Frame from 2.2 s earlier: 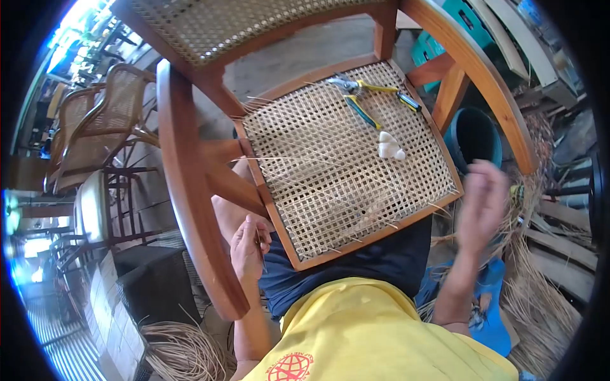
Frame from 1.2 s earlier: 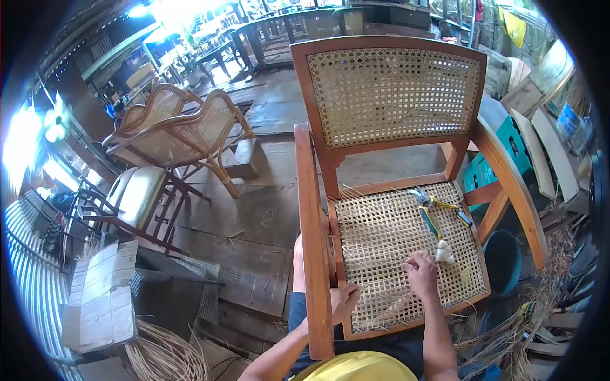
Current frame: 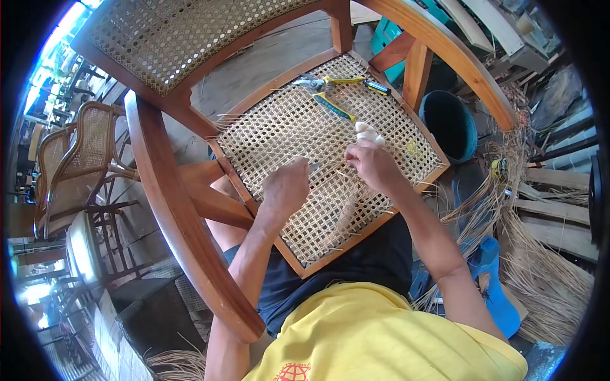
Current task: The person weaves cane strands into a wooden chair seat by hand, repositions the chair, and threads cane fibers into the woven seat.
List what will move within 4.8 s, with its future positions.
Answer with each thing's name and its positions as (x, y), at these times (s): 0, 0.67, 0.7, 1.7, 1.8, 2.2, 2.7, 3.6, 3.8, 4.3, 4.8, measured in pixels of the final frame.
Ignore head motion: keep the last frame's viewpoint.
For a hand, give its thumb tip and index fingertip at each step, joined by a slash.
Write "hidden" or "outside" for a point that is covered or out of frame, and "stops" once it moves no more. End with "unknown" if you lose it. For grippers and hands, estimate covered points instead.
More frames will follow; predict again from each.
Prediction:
thin cane strand: (332, 162) (331, 166) (331, 165) (329, 158) (328, 157) (325, 164) (296, 141) (323, 159) (312, 159) (291, 148) (307, 158)
left hand: (303, 168)/(302, 171) (319, 171)/(315, 174) (321, 169)/(314, 174) (308, 168)/(306, 170) (309, 171)/(306, 175) (316, 162)/(302, 174) (286, 142)/(274, 154) (305, 168)/(302, 167) (307, 163)/(301, 165) (270, 152)/(259, 164) (291, 166)/(284, 168)
right hand: (350, 161)/(350, 158) (342, 162)/(345, 161) (339, 164)/(343, 163) (335, 150)/(344, 153) (334, 152)/(343, 154) (329, 165)/(334, 162) (301, 145)/(303, 149) (329, 151)/(334, 152) (321, 158)/(326, 158) (303, 155)/(305, 154) (317, 153)/(322, 153)

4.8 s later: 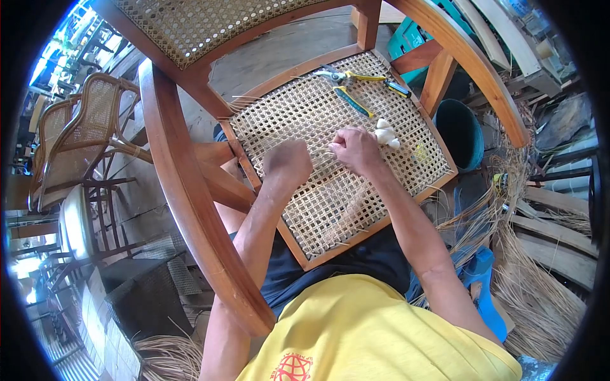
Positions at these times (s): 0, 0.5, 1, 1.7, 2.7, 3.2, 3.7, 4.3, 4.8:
small metal knife blade: hidden hidden hidden (316, 144) (312, 149) (300, 142) hidden hidden (148, 210)
thin cane strand: (321, 150) (317, 147) (311, 144) (339, 159) (338, 168) (336, 165) hidden hidden hidden
left hand: (306, 156)/(298, 157) (312, 147)/(307, 157) (274, 138)/(265, 155) (317, 154)/(306, 149) (315, 158)/(301, 153) (306, 150)/(290, 149) (265, 257)/(270, 257) (149, 217)/(143, 202) (171, 198)/(164, 174)
right hand: (332, 146)/(338, 146) (321, 153)/(330, 152) (347, 147)/(348, 141) (354, 163)/(356, 162) (356, 167)/(357, 164) (356, 168)/(357, 165) (360, 172)/(362, 165) (358, 202)/(360, 184) (430, 8)/(448, 6)

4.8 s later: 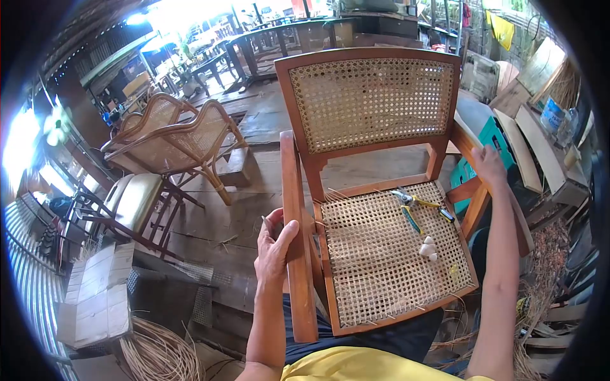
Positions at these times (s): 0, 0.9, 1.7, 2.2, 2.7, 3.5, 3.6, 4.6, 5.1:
left hand: (295, 224)/(286, 211) (288, 233)/(287, 226) (292, 243)/(290, 238) (298, 254)/(295, 250) (298, 253)/(296, 250) (297, 252)/(296, 251) (298, 252)/(297, 252) (291, 249)/(292, 251) (298, 245)/(297, 248)
right hand: (475, 148)/(488, 143) (474, 154)/(490, 157) (478, 162)/(490, 157) (478, 161)/(491, 156) (478, 160)/(491, 155) (478, 163)/(491, 153) (478, 164)/(491, 153) (485, 183)/(497, 167) (474, 315)/(458, 310)

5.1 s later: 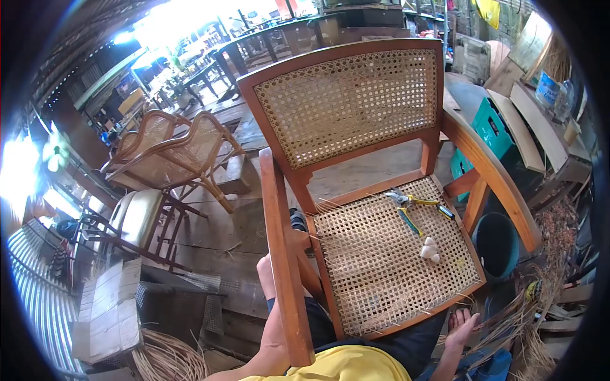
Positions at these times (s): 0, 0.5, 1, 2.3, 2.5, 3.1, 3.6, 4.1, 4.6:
thin cane strand: hidden hidden hidden (357, 265) (380, 258) (379, 256) (378, 255) (364, 256) (351, 237)
left hand: (290, 257)/(291, 259) (293, 256)/(294, 260) (295, 252)/(296, 258) (343, 317)/(339, 321) (355, 287)/(356, 287) (362, 256)/(356, 257) (363, 257)/(358, 260) (351, 245)/(338, 252) (339, 217)/(332, 226)
right hand: (480, 314)/(465, 308) (479, 294)/(462, 292) (479, 293)/(462, 293) (359, 260)/(362, 256) (390, 245)/(388, 244) (393, 254)/(392, 254) (389, 255)/(390, 258) (381, 258)/(381, 260) (360, 252)/(359, 247)

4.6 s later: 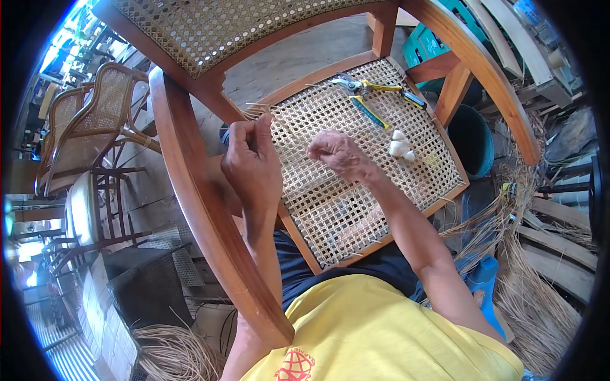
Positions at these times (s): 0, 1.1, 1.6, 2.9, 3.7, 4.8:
thin cane strand: (294, 141) (324, 157) (306, 145) (318, 155) (285, 147) (306, 152)
left hand: (269, 119)/(262, 135) (310, 161)/(304, 163) (287, 118)/(268, 135) (300, 160)/(295, 164) (260, 104)/(252, 119) (285, 161)/(281, 161)
right hand: (312, 157)/(309, 151) (339, 151)/(341, 154) (333, 158)/(329, 156) (338, 146)/(338, 151) (299, 163)/(299, 155) (322, 143)/(323, 144)

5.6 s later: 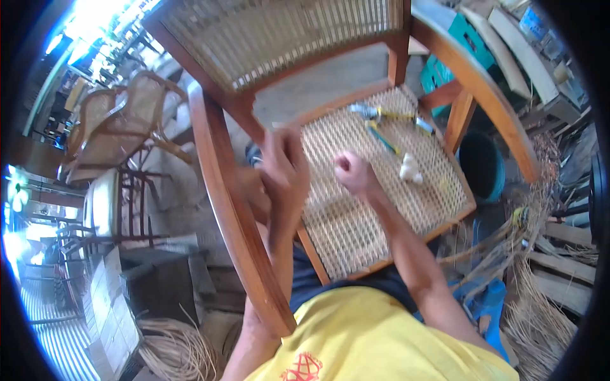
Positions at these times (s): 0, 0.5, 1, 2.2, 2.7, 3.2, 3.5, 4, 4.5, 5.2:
small metal knife blade: hidden (336, 193) (332, 175) (335, 188) stops
left hand: (295, 138)/(292, 144) (326, 178)/(328, 173) (276, 272)/(244, 258) unknown
right hand: (340, 166)/(340, 164) (345, 183)/(340, 184) (321, 212)/(320, 186) unknown

